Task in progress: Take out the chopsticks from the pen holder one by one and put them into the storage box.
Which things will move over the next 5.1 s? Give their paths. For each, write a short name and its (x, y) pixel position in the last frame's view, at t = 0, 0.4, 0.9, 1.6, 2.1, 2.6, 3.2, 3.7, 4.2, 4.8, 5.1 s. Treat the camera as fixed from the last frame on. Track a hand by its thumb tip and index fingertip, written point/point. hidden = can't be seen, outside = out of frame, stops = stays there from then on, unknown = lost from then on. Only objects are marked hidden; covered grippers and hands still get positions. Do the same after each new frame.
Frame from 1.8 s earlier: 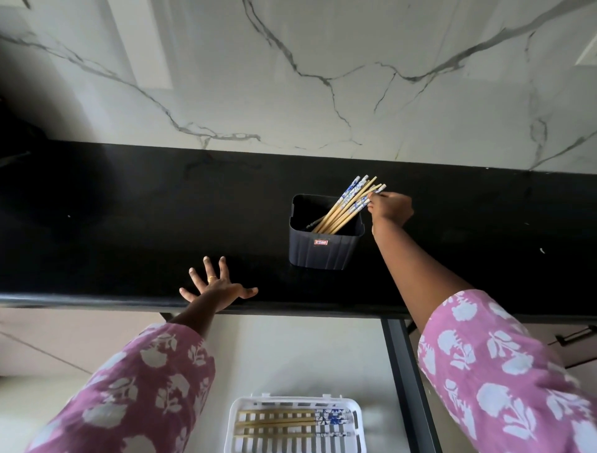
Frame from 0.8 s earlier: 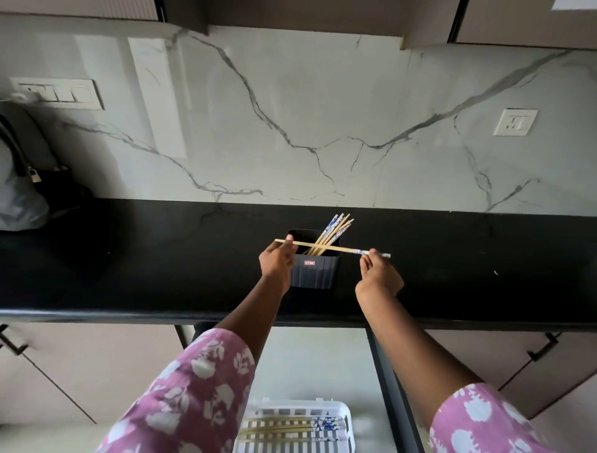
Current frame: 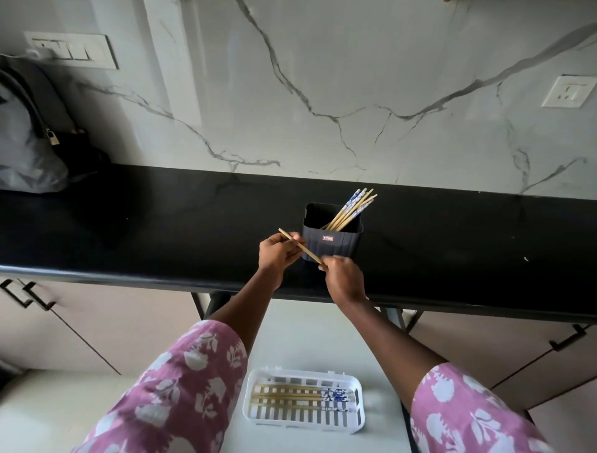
wooden chopstick with blue-white end: (313, 256) (309, 336) (299, 390) (299, 388) hidden hidden hidden hidden hidden hidden hidden
wooden chopstick with blue-white end: hidden hidden hidden hidden hidden (348, 219) (357, 212) (389, 192) (369, 224) (339, 240) (317, 283)
left hand: (295, 239)/(299, 236) (269, 250)/(252, 250) (278, 279)/(247, 255) (279, 281)/(249, 254) (279, 279)/(249, 255) (278, 282)/(247, 255) (277, 282)/(247, 254) (307, 241)/(307, 254) (328, 205)/(334, 209) (328, 220)/(330, 223) (288, 233)/(288, 244)
right hand: (325, 262)/(324, 263) (316, 335)/(305, 333) (311, 397)/(312, 407) (310, 390)/(304, 382) (348, 255)/(344, 251) (359, 202)/(366, 210) (371, 197)/(372, 201) (423, 180)/(416, 184) (410, 233)/(406, 240) (345, 249)/(343, 242) (321, 289)/(319, 287)

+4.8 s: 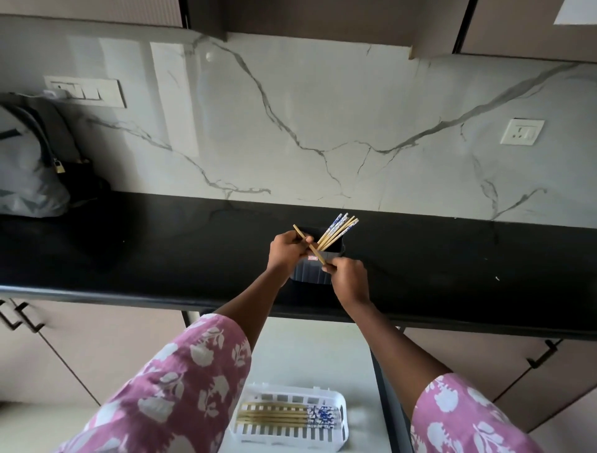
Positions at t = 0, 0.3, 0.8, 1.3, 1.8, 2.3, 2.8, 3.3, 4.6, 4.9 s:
wooden chopstick with blue-white end: (319, 256) (301, 298) (285, 387) (284, 419) (284, 429) (284, 429) (284, 429) (284, 429) hidden hidden
wooden chopstick with blue-white end: hidden hidden hidden hidden hidden (331, 237) (334, 239) (347, 230) (322, 244) (314, 270)
left hand: (309, 239)/(311, 241) (274, 251)/(275, 262) (261, 293)/(238, 280) (266, 300)/(239, 278) (267, 296)/(241, 278) (266, 292)/(241, 289) (266, 295)/(241, 279) (265, 297)/(240, 274) (312, 212)/(319, 214) (305, 234)/(312, 238)
right hand: (326, 265)/(324, 259) (304, 304)/(304, 302) (290, 385)/(285, 390) (291, 417)/(289, 427) (287, 379)/(284, 375) (343, 229)/(347, 229) (346, 225)/(348, 228) (368, 215)/(365, 216) (339, 253)/(338, 260) (312, 269)/(313, 267)

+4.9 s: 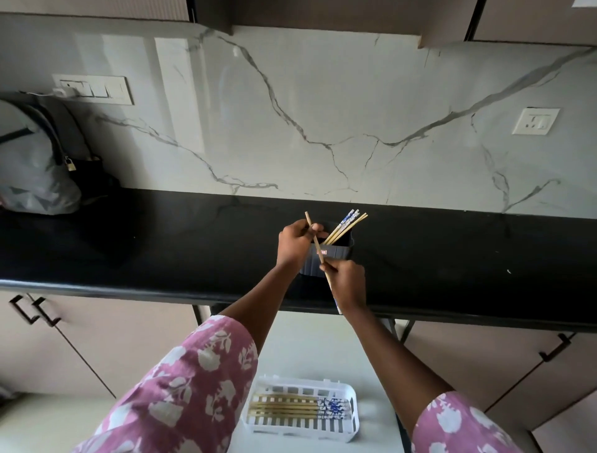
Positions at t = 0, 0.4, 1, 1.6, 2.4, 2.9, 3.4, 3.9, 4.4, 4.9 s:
wooden chopstick with blue-white end: (324, 263) (303, 315) (300, 395) (297, 404) hidden hidden hidden hidden hidden hidden
wooden chopstick with blue-white end: hidden hidden hidden hidden hidden (343, 232) (349, 224) (360, 201) (330, 250) (291, 377)
left hand: (314, 227)/(321, 231) (278, 260)/(278, 263) (258, 303)/(258, 283) (251, 307)/(258, 283) (279, 303)/(261, 289) (275, 297)/(259, 283) (275, 300)/(262, 274) (276, 300)/(264, 276) (273, 300)/(262, 281) (271, 299)/(263, 281)
right hand: (322, 262)/(323, 260) (306, 323)/(305, 323) (318, 398)/(306, 401) (305, 407)/(304, 417) (346, 259)/(342, 254) (347, 219)/(360, 228) (358, 214)/(358, 219) (374, 182)/(372, 186) (335, 229)/(338, 228) (272, 363)/(278, 368)

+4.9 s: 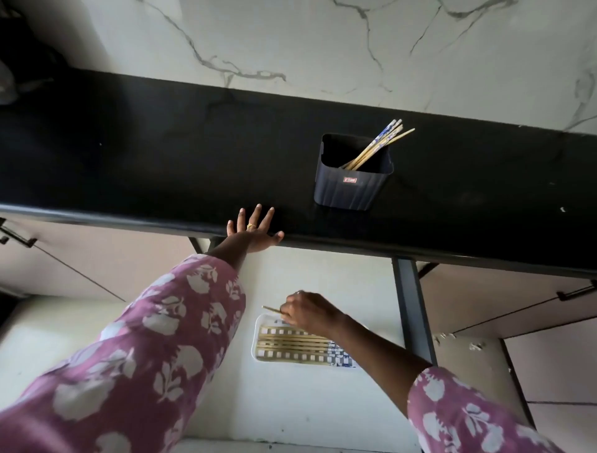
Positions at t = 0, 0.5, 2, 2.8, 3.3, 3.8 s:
wooden chopstick with blue-white end: (306, 322) (308, 346) hidden hidden hidden hidden
wooden chopstick with blue-white end: hidden hidden (372, 146) (381, 142) (403, 127) (369, 146)
left hand: (282, 235)/(271, 211) (281, 234)/(271, 210) (288, 226)/(276, 218) (289, 225)/(278, 213) (316, 173)/(311, 178) (341, 104)/(358, 108)
right hand: (285, 309)/(290, 311) (280, 347)/(277, 338) (383, 133)/(389, 132) (392, 143)/(389, 137) (427, 125)/(426, 128) (377, 168)/(375, 170)

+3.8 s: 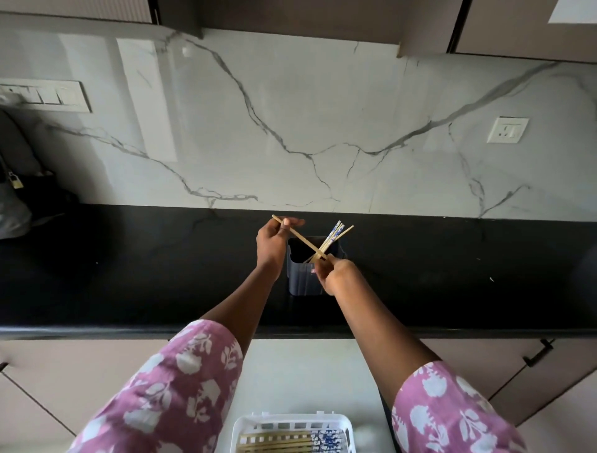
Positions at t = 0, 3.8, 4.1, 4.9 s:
wooden chopstick with blue-white end: hidden (330, 234) (345, 224) (316, 271)
left hand: (288, 222)/(298, 224) (257, 316)/(246, 303) (258, 317)/(247, 302) (293, 234)/(302, 243)
right hand: (323, 261)/(322, 263) (331, 229)/(337, 231) (353, 216)/(351, 220) (329, 268)/(331, 280)

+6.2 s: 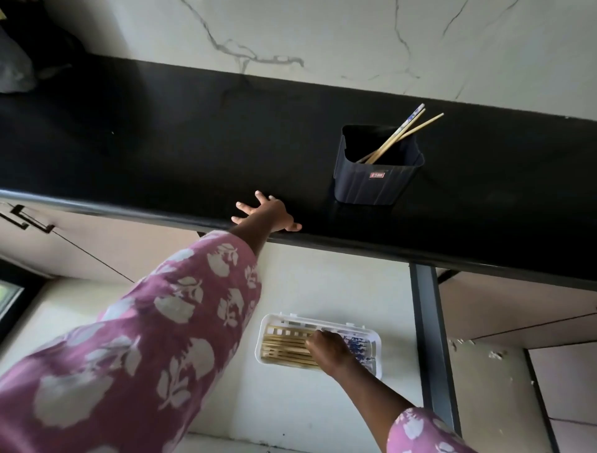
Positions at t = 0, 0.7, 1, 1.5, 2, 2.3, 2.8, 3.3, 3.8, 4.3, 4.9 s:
wooden chopstick with blue-white end: (394, 140) (394, 140) (394, 140) (389, 144) (404, 120) (420, 99) (425, 146) (316, 316) (315, 338) stops
left hand: (302, 228)/(268, 197) (304, 225)/(270, 194) (304, 225)/(270, 197) (303, 226)/(268, 197) (301, 227)/(268, 194) (304, 224)/(273, 195) (294, 224)/(278, 201) stops
right hand: (317, 343)/(315, 345) (332, 262)/(341, 266) (401, 150)/(402, 151) (385, 140)/(397, 140) (399, 123)/(404, 123) (423, 92)/(426, 93) (424, 147)/(427, 141) (313, 313)/(310, 314) (316, 338)/(310, 337) (309, 336)/(307, 335) (381, 194)/(377, 193)

